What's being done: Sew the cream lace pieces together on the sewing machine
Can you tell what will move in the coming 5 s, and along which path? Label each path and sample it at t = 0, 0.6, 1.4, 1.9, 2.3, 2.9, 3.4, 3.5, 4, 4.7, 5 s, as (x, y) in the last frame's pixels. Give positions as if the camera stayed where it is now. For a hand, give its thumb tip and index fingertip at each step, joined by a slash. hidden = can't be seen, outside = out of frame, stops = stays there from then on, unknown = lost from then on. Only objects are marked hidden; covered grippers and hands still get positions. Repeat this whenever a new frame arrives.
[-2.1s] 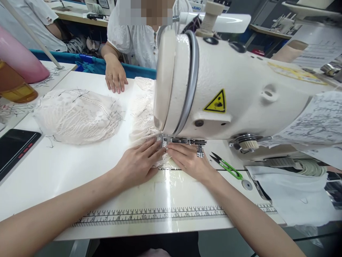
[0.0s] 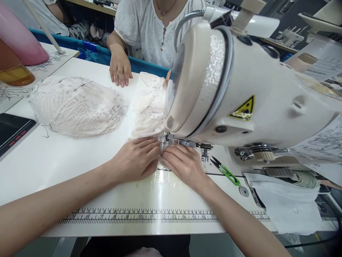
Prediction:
cream lace piece: (149, 133) (149, 131) (147, 132) (147, 131) (148, 129) (148, 129) (148, 127) (148, 127) (147, 125) stops
left hand: (156, 158)/(162, 152) (157, 158)/(169, 147) (155, 157)/(166, 146) (160, 159)/(168, 145) (160, 159)/(168, 147) (158, 158)/(170, 149) (154, 154)/(165, 148) stops
right hand: (163, 157)/(163, 157) (168, 155)/(164, 158) (169, 157)/(163, 158) (173, 155)/(166, 156) (177, 152)/(173, 151) (179, 150)/(173, 148) (169, 155)/(164, 155) (170, 154)/(164, 155) (170, 155)/(164, 156) (177, 152)/(167, 152) (174, 152)/(168, 149)

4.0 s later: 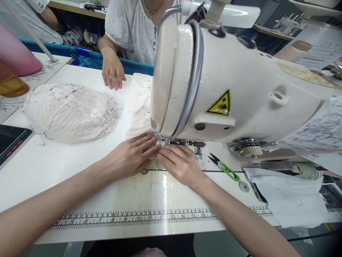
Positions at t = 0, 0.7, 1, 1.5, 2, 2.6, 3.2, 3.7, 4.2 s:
cream lace piece: (140, 127) (139, 125) (139, 125) (139, 123) (140, 126) (139, 125) (138, 124) (141, 115) (142, 116)
left hand: (152, 155)/(163, 148) (155, 155)/(160, 146) (155, 155)/(161, 147) (157, 154)/(162, 144) (155, 157)/(161, 146) (157, 155)/(159, 144) (157, 154)/(159, 144) (156, 134)/(156, 129) (94, 119)/(96, 104)
right hand: (166, 155)/(159, 157) (172, 151)/(163, 152) (170, 151)/(164, 149) (170, 149)/(163, 148) (165, 157)/(163, 148) (162, 158)/(161, 144) (163, 156)/(162, 146) (172, 153)/(165, 145) (171, 154)/(165, 147)

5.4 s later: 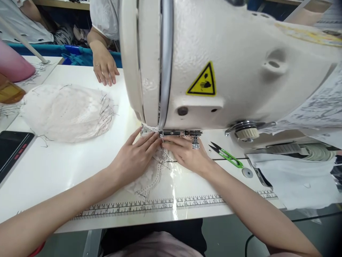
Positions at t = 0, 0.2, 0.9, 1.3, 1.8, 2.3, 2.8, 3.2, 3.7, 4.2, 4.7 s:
cream lace piece: (146, 163) (146, 163) (145, 159) (147, 155) (151, 147) (150, 146) (151, 145) (153, 144) (153, 141) (147, 142) (147, 139)
left hand: (152, 152)/(161, 140) (152, 148)/(161, 137) (152, 147)/(162, 137) (126, 187)/(138, 183) (148, 149)/(154, 151) (149, 152)/(162, 144) (148, 153)/(162, 143) (151, 154)/(162, 142) (153, 152)/(164, 141) (147, 151)/(158, 144) (147, 150)/(157, 141)
right hand: (174, 145)/(162, 145) (172, 145)/(160, 145) (173, 145)/(162, 143) (177, 149)/(163, 150) (167, 152)/(161, 151) (167, 151)/(161, 154) (166, 152)/(160, 155) (168, 150)/(164, 153) (170, 147)/(166, 146) (163, 150)/(160, 152) (163, 148)/(162, 154)

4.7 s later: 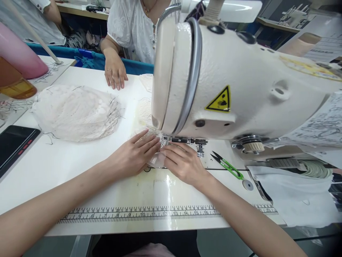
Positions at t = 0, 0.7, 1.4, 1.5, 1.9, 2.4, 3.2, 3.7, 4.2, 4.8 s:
left hand: (151, 155)/(161, 146) (154, 157)/(161, 145) (157, 155)/(163, 144) (157, 154)/(163, 144) (154, 154)/(158, 154) (148, 156)/(159, 153) (148, 158)/(160, 145) (149, 157)/(161, 146) (150, 159)/(164, 146) (147, 157)/(164, 145)
right hand: (167, 154)/(165, 160) (175, 152)/(170, 157) (175, 148)/(170, 146) (175, 148)/(170, 145) (173, 152)/(167, 154) (166, 154)/(161, 158) (161, 158)/(157, 155) (163, 155)/(157, 155) (161, 157)/(158, 159) (162, 158)/(157, 160)

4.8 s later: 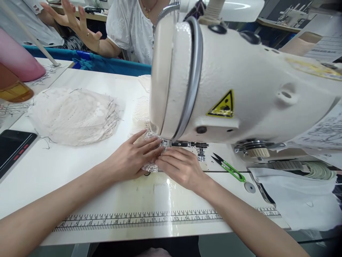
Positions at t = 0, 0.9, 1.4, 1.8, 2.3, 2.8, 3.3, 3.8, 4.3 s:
cream lace piece: (149, 144) (151, 143) (151, 143) (146, 139) (144, 138) (144, 140) (144, 138) (143, 137) (143, 135)
left hand: (146, 161)/(164, 148) (154, 160)/(164, 148) (154, 161)/(167, 150) (154, 157)/(155, 156) (150, 154)/(155, 152) (154, 168)/(164, 156) (151, 163)/(162, 155) (153, 164)/(164, 153) (158, 163)/(165, 151)
right hand: (162, 162)/(157, 163) (172, 157)/(167, 157) (176, 154)/(170, 150) (171, 155)/(164, 155) (167, 154)/(161, 151) (179, 159)/(166, 155) (174, 161)/(163, 158) (176, 158)/(167, 155) (179, 154)/(169, 150)

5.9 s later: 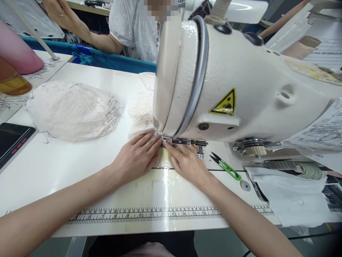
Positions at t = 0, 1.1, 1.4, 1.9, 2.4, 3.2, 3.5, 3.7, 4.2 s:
cream lace piece: (143, 127) (142, 126) (137, 117) (137, 117) (137, 117) (137, 117) (137, 117) hidden hidden
cream lace piece: (74, 111) (74, 111) (66, 113) hidden hidden (150, 184) (147, 176) (148, 172) (150, 173)
left hand: (159, 153)/(163, 142) (143, 138)/(145, 129) (90, 108)/(96, 113) unknown
right hand: (175, 152)/(165, 144) (177, 148)/(175, 144) (179, 148)/(175, 144) (178, 146)/(174, 142) (180, 145)/(175, 141) (183, 153)/(169, 152) (178, 152)/(167, 148) (178, 152)/(167, 145) (178, 151)/(168, 142)

